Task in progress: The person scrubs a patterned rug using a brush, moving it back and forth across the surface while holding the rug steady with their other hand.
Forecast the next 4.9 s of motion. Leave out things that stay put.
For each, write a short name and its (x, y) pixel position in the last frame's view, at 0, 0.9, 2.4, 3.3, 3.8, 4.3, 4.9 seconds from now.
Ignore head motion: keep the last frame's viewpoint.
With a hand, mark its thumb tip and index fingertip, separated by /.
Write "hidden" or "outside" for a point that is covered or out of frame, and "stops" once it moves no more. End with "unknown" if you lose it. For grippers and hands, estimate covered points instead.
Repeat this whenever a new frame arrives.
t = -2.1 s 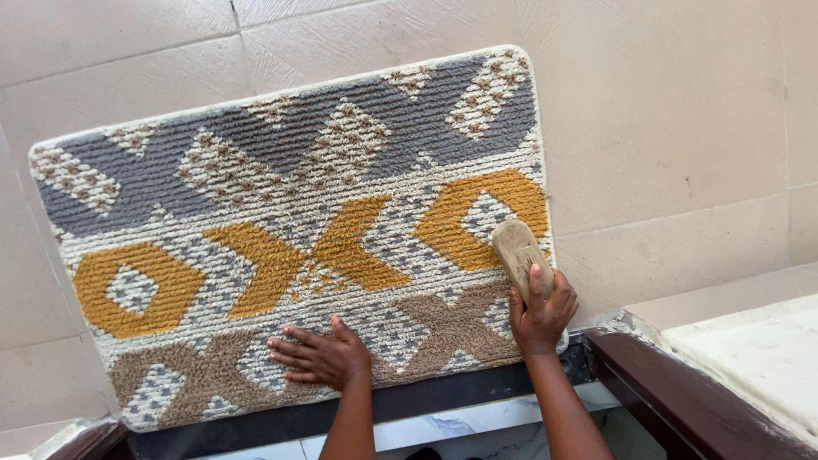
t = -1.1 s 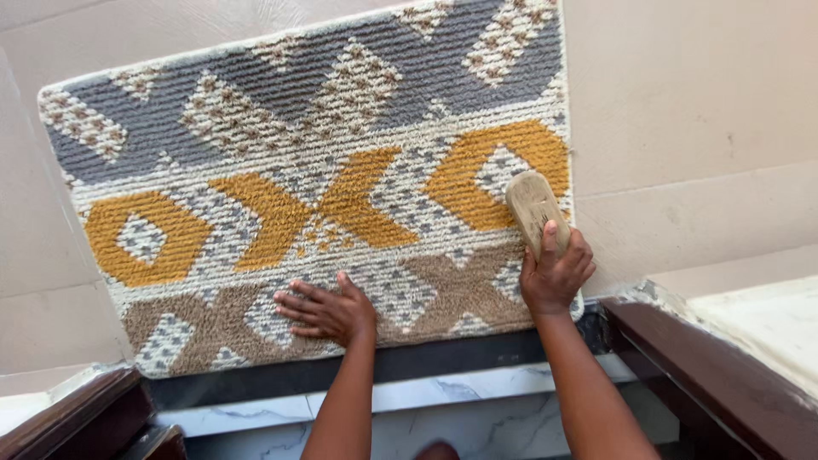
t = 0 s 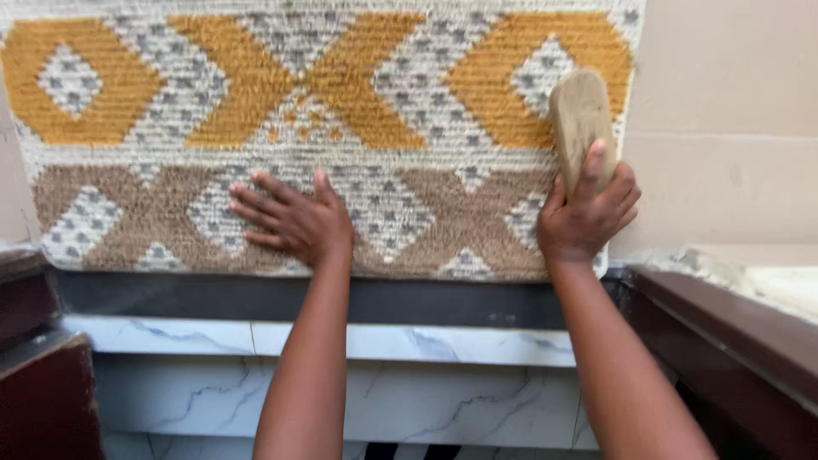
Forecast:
wooden scrub brush: (584, 132) (581, 113) (382, 229) (513, 241) (433, 228) (542, 205) (660, 185)
left hand: (318, 170)/(249, 173) (338, 188)/(280, 169) (287, 234)/(240, 273) stops
right hand: (560, 175)/(602, 142) (570, 162)/(598, 124) (392, 274)/(392, 232) (501, 282)/(523, 243) (437, 273)/(453, 230) (508, 244)/(554, 207) (612, 218)/(678, 196)

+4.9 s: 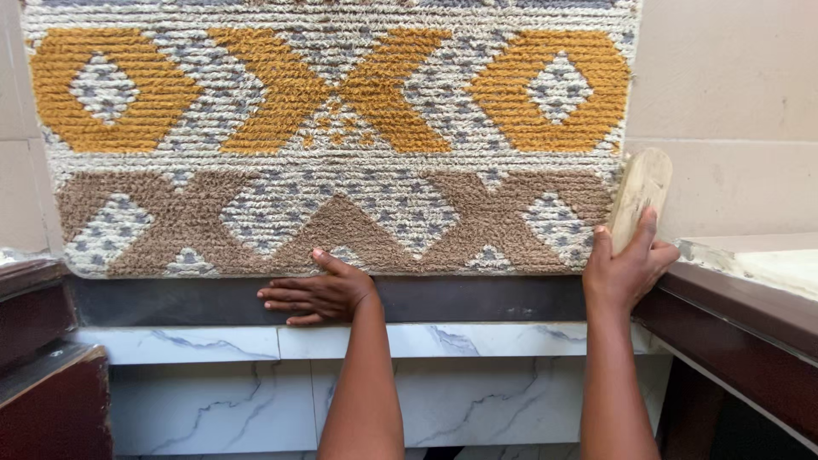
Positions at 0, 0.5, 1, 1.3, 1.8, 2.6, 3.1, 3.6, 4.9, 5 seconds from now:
wooden scrub brush: (638, 202) (632, 220) (526, 266) (587, 285) (589, 297) (575, 288) (427, 313) (426, 285) (238, 306) (306, 273)
left hand: (313, 249)/(267, 284) (314, 246)/(266, 283) (313, 250)/(265, 285) (315, 250)/(266, 284) (315, 255)/(268, 292) (312, 248)/(267, 285) (309, 250)/(263, 290) (329, 338)/(277, 304) (239, 358)/(155, 300) (239, 358)/(156, 300)
right hand: (600, 230)/(652, 210) (586, 246)/(635, 223) (513, 308)/(541, 268) (555, 323)/(598, 293) (564, 331)/(602, 296) (556, 325)/(592, 292) (410, 348)/(453, 317) (404, 312)/(443, 288) (246, 357)/(263, 300) (295, 318)/(334, 277)

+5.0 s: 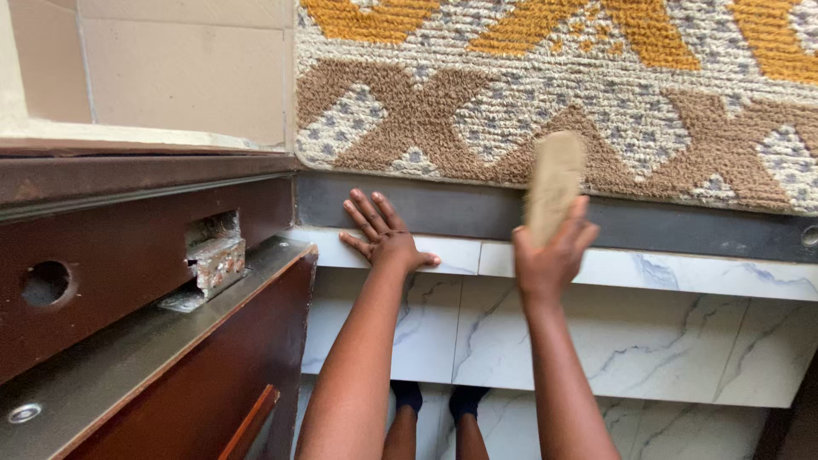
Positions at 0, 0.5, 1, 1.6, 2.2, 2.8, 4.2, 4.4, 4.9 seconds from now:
wooden scrub brush: (553, 190) (556, 153) (516, 145) (549, 125) (515, 133) (447, 152) (437, 32) (386, 156) (369, 105)
left hand: (438, 261)/(371, 192) (434, 258)/(366, 190) (437, 254)/(369, 186) (438, 254)/(369, 189) (531, 277)/(526, 261) (491, 232)/(471, 226) (465, 226)/(449, 239) (451, 226)/(437, 243) (444, 220)/(432, 235)
right hand: (527, 231)/(586, 198) (528, 196)/(586, 155) (502, 196)/(549, 141) (523, 183)/(571, 124) (514, 186)/(544, 128) (474, 198)/(479, 135) (448, 95)/(466, 20) (429, 187)/(407, 113) (402, 152)/(395, 79)

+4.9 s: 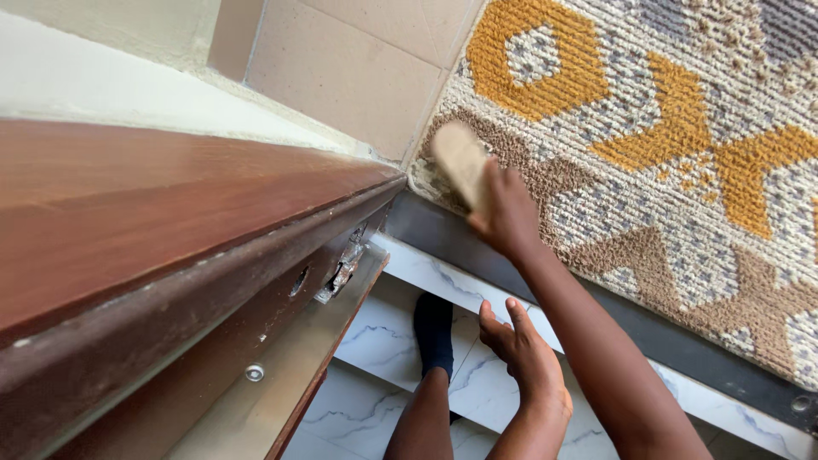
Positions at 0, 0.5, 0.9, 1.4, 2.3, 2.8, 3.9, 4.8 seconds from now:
wooden scrub brush: (465, 167) (457, 139) (511, 96) (544, 88) (602, 357) (625, 392) (647, 396) (612, 336)
patterned rug: (713, 149) (713, 149) (713, 149) (713, 149) (713, 149) (713, 149) (729, 159) (746, 190)
left hand: (507, 300)/(484, 301) (503, 295)/(485, 298) (496, 292)/(480, 295) (495, 294)/(481, 296) (598, 356)/(577, 338) (620, 387)/(601, 370) (633, 382)/(623, 373) (631, 372)/(607, 344)
right hand: (476, 215)/(498, 157) (475, 176)/(498, 121) (499, 148)/(543, 101) (528, 135)/(574, 96) (684, 318)/(689, 317) (697, 320)/(705, 319) (722, 326)/(731, 329) (615, 369)/(606, 334)

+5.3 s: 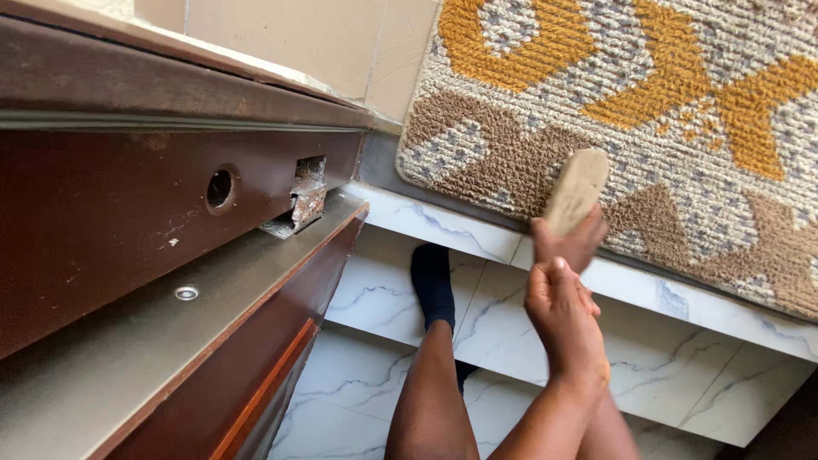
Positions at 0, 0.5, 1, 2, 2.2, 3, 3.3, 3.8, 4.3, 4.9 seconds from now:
wooden scrub brush: (574, 198) (513, 170) (483, 182) (434, 191) (427, 200) (417, 180) (479, 118) (565, 103) (506, 123) (486, 84)
left hand: (557, 256)/(573, 276) (570, 271)/(566, 256) (579, 268)/(574, 253) (586, 268)/(581, 254) (586, 268)/(581, 254) (585, 268)/(581, 253) (582, 265)/(578, 252) (581, 266)/(575, 252) (554, 252)/(547, 240) (496, 255)/(486, 250)
right hand: (536, 219)/(588, 198) (487, 204)/(545, 173) (465, 217)/(509, 179) (434, 227)/(466, 174) (429, 241)/(453, 182) (427, 225)/(442, 171) (464, 160)/(514, 120) (528, 143)/(591, 119) (497, 161)/(530, 116) (489, 125)/(506, 85)

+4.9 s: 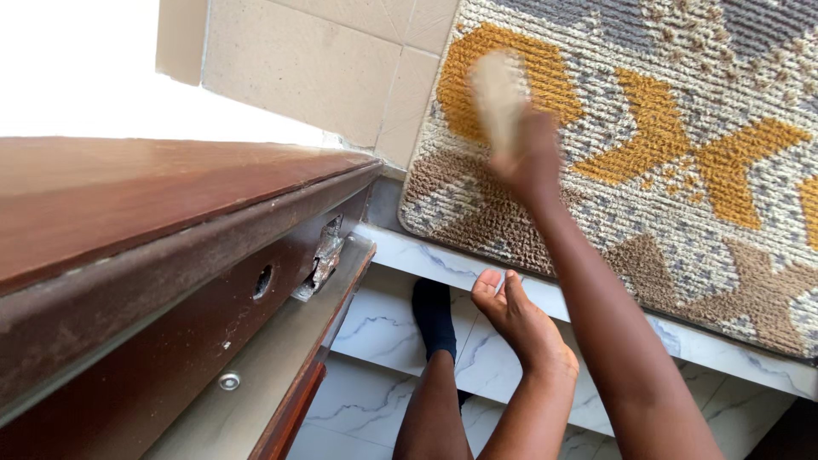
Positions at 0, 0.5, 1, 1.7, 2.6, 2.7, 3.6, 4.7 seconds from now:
wooden scrub brush: (500, 106) (460, 135) (443, 118) (435, 195) (570, 297) (582, 316) (628, 340) (590, 252)
patterned rug: (694, 152) (694, 152) (694, 152) (694, 152) (694, 152) (694, 152) (686, 154) (728, 195)
left hand: (508, 276)/(497, 270) (517, 272)/(508, 265) (522, 274)/(517, 265) (547, 281)/(535, 268) (592, 319)/(544, 293) (590, 330)/(559, 304) (630, 349)/(606, 328) (609, 315)/(579, 277)
right hand: (501, 145)/(519, 109) (471, 185)/(484, 123) (466, 162)/(489, 100) (445, 241)/(464, 186) (616, 331)/(609, 289) (642, 320)/(646, 295) (725, 326)/(722, 328) (578, 278)/(583, 232)

